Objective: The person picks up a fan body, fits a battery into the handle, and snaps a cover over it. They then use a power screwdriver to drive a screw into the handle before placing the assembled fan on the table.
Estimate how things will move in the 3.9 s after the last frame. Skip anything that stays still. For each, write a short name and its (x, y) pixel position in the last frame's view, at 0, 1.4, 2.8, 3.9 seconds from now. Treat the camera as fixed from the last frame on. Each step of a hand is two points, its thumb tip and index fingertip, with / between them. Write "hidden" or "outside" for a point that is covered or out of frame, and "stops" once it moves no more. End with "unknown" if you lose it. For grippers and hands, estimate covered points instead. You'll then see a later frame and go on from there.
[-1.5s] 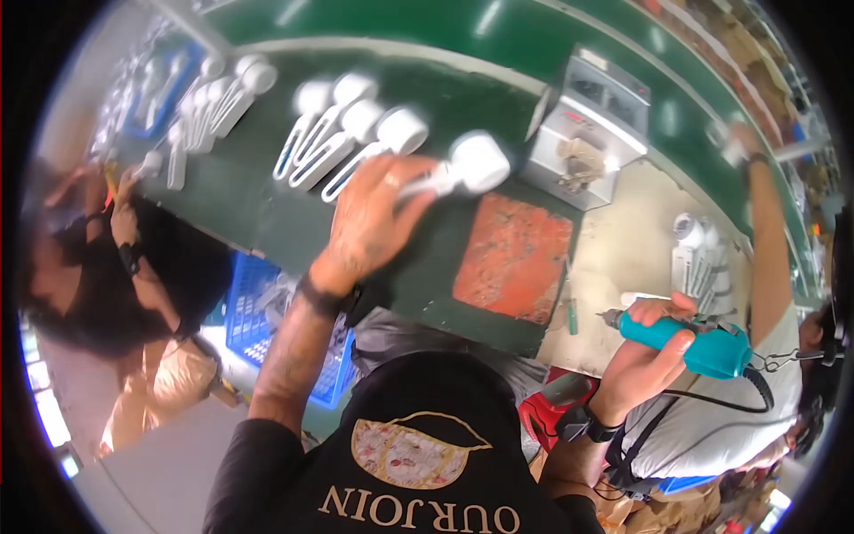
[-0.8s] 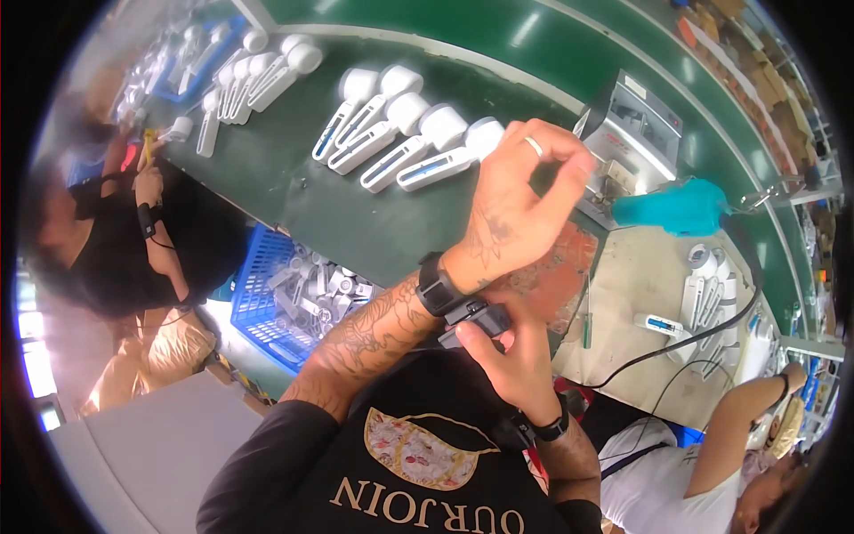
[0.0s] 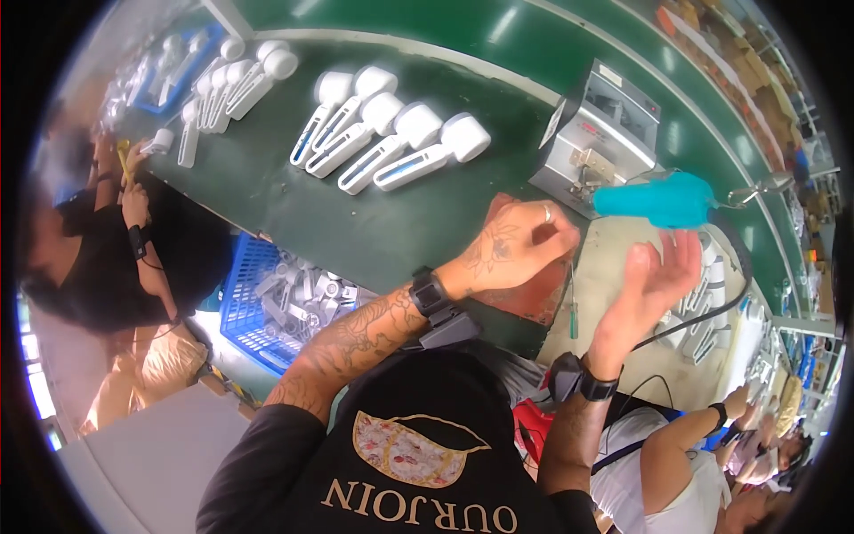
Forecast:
teal power screwdriver: (654, 202) (654, 202) (694, 370) (676, 154)
white handheld fan: hidden (692, 274) (647, 307) (558, 258)
left hand: (568, 232)/(567, 235) (560, 253)/(555, 245) (612, 313)/(619, 297) (550, 286)/(567, 249)
right hand: (650, 256)/(678, 244) (632, 292)/(682, 280) (670, 373)/(666, 330) (658, 146)/(634, 141)

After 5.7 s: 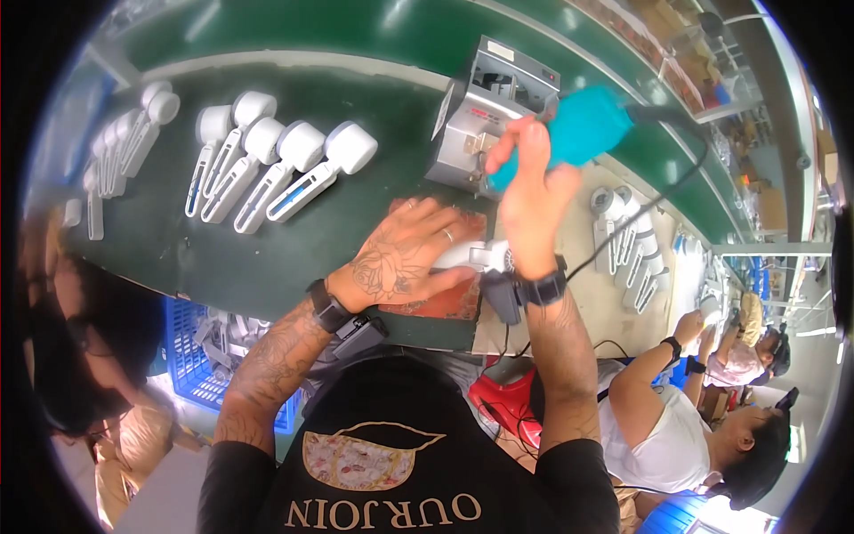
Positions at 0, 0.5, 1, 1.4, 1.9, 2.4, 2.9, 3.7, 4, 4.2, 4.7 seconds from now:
teal power screwdriver: (567, 136) (587, 255) (584, 248) (658, 340) (645, 294) (638, 296) (610, 243) (589, 231) (589, 231) (589, 231) (577, 209)
white handheld fan: (470, 256) (471, 257) (467, 253) (436, 263) (318, 196) stops
left hand: (463, 273)/(480, 226) (462, 274)/(479, 234) (463, 271)/(481, 226) (412, 281)/(426, 260) (436, 301)/(443, 265) (531, 387)/(522, 332) (510, 394)/(516, 343) (508, 394)/(514, 348) (506, 381)/(496, 341) (505, 364)/(490, 344) (486, 361)/(485, 343)
right hand: (538, 129)/(515, 132) (568, 249)/(539, 221) (545, 241)/(525, 232) (682, 346)/(643, 276) (687, 302)/(648, 229) (681, 322)/(656, 237) (565, 230)/(569, 198) (628, 250)/(607, 235) (625, 252)/(606, 211) (579, 278)/(617, 213) (532, 219)/(556, 189)

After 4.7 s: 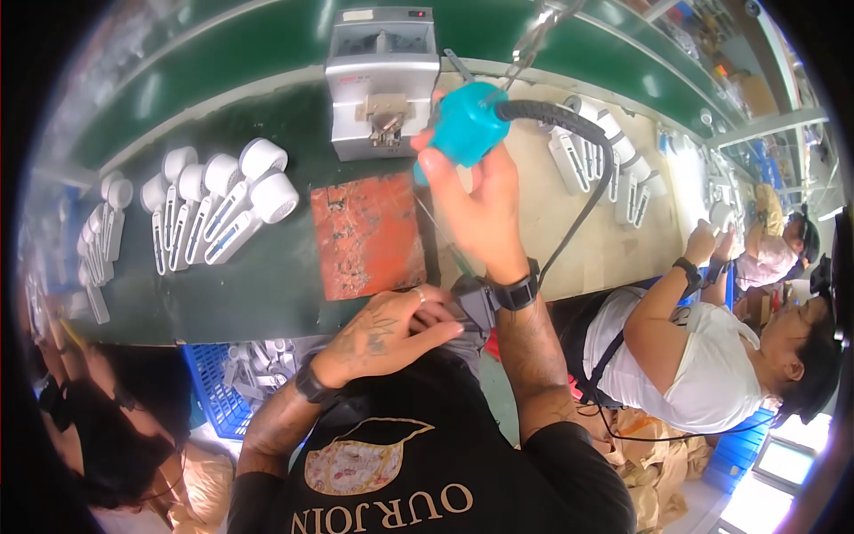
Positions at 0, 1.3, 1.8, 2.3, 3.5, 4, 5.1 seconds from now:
teal power screwdriver: (463, 128) (570, 217) (442, 45) (437, 86) (561, 86) (405, 43) (462, 166)
white handheld fan: (566, 150) (442, 198) (387, 225) (384, 224) (397, 219) stops
left hand: (450, 327)/(448, 307) (435, 221)/(433, 191) (403, 243)/(404, 202) (400, 241)/(396, 198) (401, 239)/(398, 201) (402, 240)/(398, 202) (391, 235)/(396, 190)
right hand: (424, 160)/(447, 119) (556, 227)/(545, 181) (427, 41)/(404, 59) (404, 87)/(393, 100) (594, 54)/(535, 44) (377, 49)/(372, 63) (418, 186)/(414, 188)

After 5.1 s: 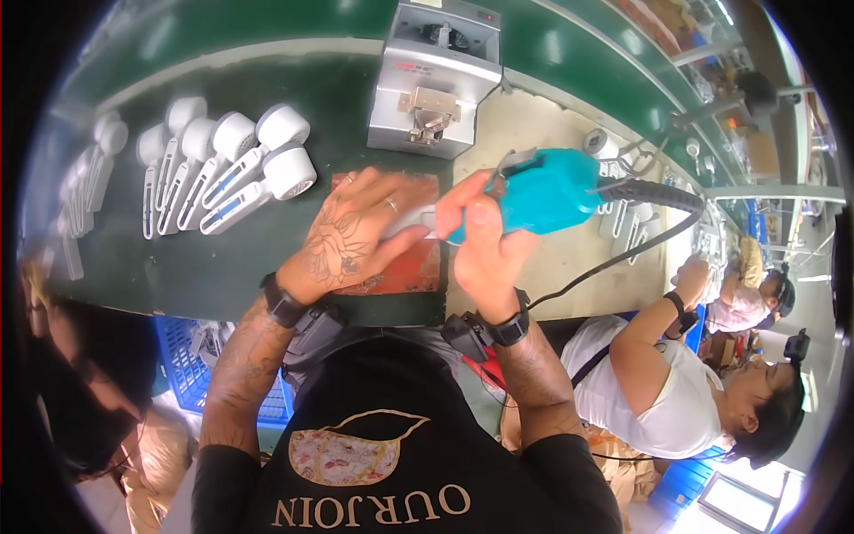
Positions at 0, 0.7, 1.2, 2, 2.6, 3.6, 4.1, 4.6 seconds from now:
teal power screwdriver: (531, 196) (605, 302) (577, 286) (557, 261) (437, 400) (604, 284) (644, 318) (595, 244)
white handheld fan: (255, 156) (255, 156) (232, 119) hidden hidden hidden (168, 108) (168, 108)
white handheld fan: (216, 170) (216, 170) (197, 157) hidden hidden hidden (146, 154) (146, 154)
white handheld fan: (187, 175) (187, 175) (170, 174) hidden hidden hidden (137, 191) (137, 191)
white handheld fan: (259, 191) (259, 191) (247, 149) (209, 144) (177, 142) stops
white handheld fan: (424, 220) (302, 212) (261, 169) (204, 148) stops
white handheld fan: (599, 160) (599, 160) (599, 160) (599, 160) (599, 160) (599, 160) (577, 159) (484, 221)
left hand: (415, 234)/(430, 190) (305, 243)/(292, 211) (306, 165)/(272, 107) (551, 198)/(540, 210) (544, 296)/(521, 353) (547, 180)/(530, 176) (591, 169)/(563, 150) (466, 243)/(466, 219)
right hand: (477, 201)/(462, 197) (641, 324)/(583, 267) (595, 303)/(541, 254) (530, 306)/(521, 266) (460, 458)/(441, 393) (582, 327)/(577, 282) (635, 337)/(599, 284) (578, 244)/(552, 212)

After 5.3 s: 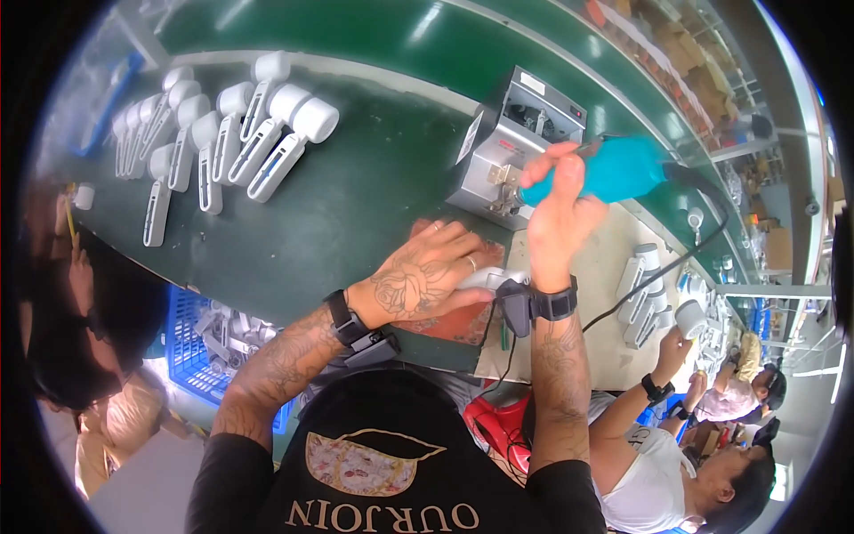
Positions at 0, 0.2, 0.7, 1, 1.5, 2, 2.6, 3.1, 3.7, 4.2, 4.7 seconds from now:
teal power screwdriver: (600, 172) (588, 181) (598, 256) (593, 255) (596, 173) (605, 283) (589, 283) (637, 355) (640, 403) (628, 395) (599, 345)
white handheld fan: (487, 280) (484, 279) (491, 280) (490, 279) (487, 278) (487, 277) (488, 276) (479, 294) (323, 165) stops
white handheld fan: hidden hidden hidden hidden hidden hidden hidden (608, 279) (608, 279) (595, 285) (492, 298)
left hand: (484, 298)/(493, 257) (481, 297)/(492, 258) (480, 296)/(493, 253) (481, 295)/(494, 252) (477, 290)/(488, 261) (474, 288)/(491, 254) (475, 290)/(491, 255) (453, 299)/(471, 276) (590, 289)/(577, 269) (591, 295)/(587, 276) (467, 306)/(483, 291)
right hand: (579, 157)/(553, 153) (561, 170)/(541, 169) (576, 247)/(550, 230) (566, 244)/(544, 240) (569, 154)/(548, 152) (596, 274)/(567, 249) (563, 278)/(544, 267) (656, 367)/(615, 321) (619, 414)/(605, 364) (604, 403)/(595, 359) (581, 351)/(564, 310)

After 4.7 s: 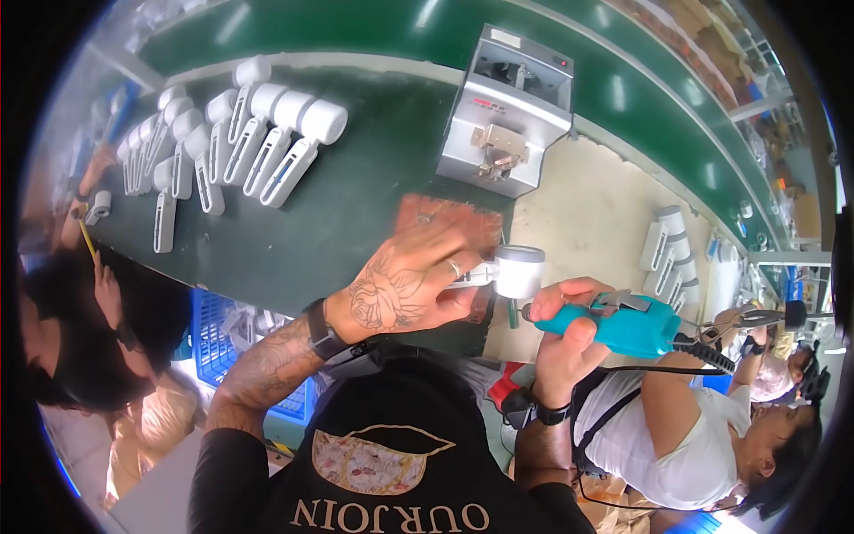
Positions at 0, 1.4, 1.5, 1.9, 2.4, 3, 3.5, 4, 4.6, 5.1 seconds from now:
teal power screwdriver: (611, 323) (588, 158) stops
white handheld fan: (490, 274) (497, 311) (499, 312) (507, 297) (495, 291) (490, 387) (582, 438) (715, 275) (718, 264) (718, 264)
left hand: (466, 283)/(480, 266) (475, 359)/(489, 319) (474, 357)/(488, 318) (481, 312)/(492, 306) (478, 317)/(481, 299) (463, 418)/(477, 381) (444, 389)/(440, 369) (439, 285)/(440, 283) (436, 288)/(437, 287) (438, 279)/(440, 268)
right hand: (587, 331)/(573, 284) (475, 354)/(533, 314) (476, 354)/(534, 315) (496, 334)/(542, 313) (504, 342)/(538, 332) (471, 408)/(512, 388) (562, 450)/(594, 426) (714, 263)/(706, 271) (691, 288)/(687, 293) (611, 373)/(609, 365)

